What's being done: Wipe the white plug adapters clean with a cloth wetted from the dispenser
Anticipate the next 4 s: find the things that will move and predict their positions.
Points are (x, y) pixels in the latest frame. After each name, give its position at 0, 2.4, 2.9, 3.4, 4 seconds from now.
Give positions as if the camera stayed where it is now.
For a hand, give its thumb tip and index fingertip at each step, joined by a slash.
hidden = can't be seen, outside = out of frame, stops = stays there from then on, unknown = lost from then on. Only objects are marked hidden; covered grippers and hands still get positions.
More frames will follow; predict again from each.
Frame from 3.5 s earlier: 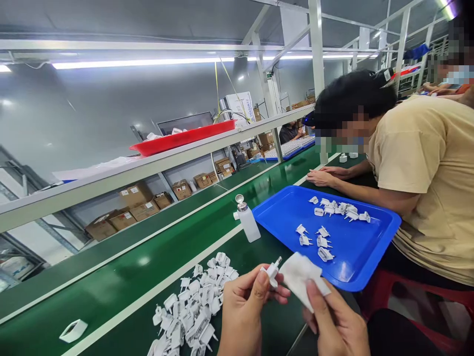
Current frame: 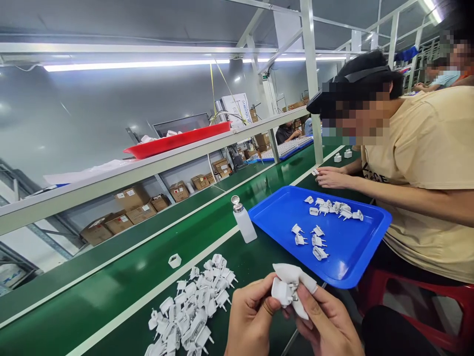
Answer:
white wiping cloth: hidden hidden hidden (280, 287) (274, 295)
white plug adapter: (282, 291) (308, 236) stops
white plug adapter: hidden hidden outside (206, 335) (265, 294)
left hand: (284, 293)/(298, 299) (306, 246)/(306, 233) outside/(173, 347) (209, 350)/(206, 326) (267, 304)/(272, 290)

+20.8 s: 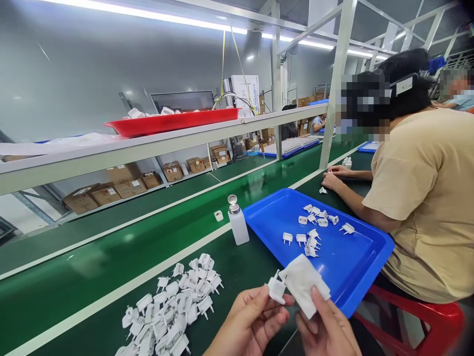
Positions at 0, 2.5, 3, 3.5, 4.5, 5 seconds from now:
white wiping cloth: (305, 283) hidden hidden (308, 300) (316, 307) (314, 313)
white plug adapter: hidden hidden (204, 264) (251, 291) (255, 291) (255, 291)
left hand: (273, 285)/(285, 290) (320, 288)/(312, 252) (213, 257)/(209, 248) (254, 298)/(258, 284) (300, 286)/(298, 272) (306, 297)/(297, 273)

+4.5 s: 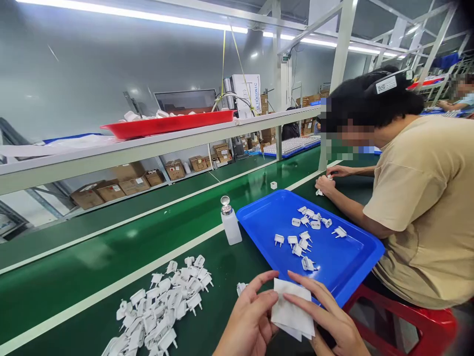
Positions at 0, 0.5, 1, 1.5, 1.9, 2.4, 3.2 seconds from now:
white wiping cloth: (292, 309) (290, 314) (294, 287) (280, 246) (272, 242) stops
white dispenser bottle with metal cap: (230, 225) (230, 225) (230, 226) (239, 223) (243, 230) (241, 229) (239, 228)
left hand: (278, 289)/(280, 274) (281, 299)/(279, 276) (245, 234)/(226, 228) (238, 230)/(236, 216) (236, 237)/(247, 220) (236, 232)/(247, 219) (234, 232)/(246, 219)
right hand: (305, 320)/(287, 297) (305, 300)/(297, 285) (297, 277)/(288, 270) (279, 236)/(276, 236) (275, 230)/(271, 228) stops

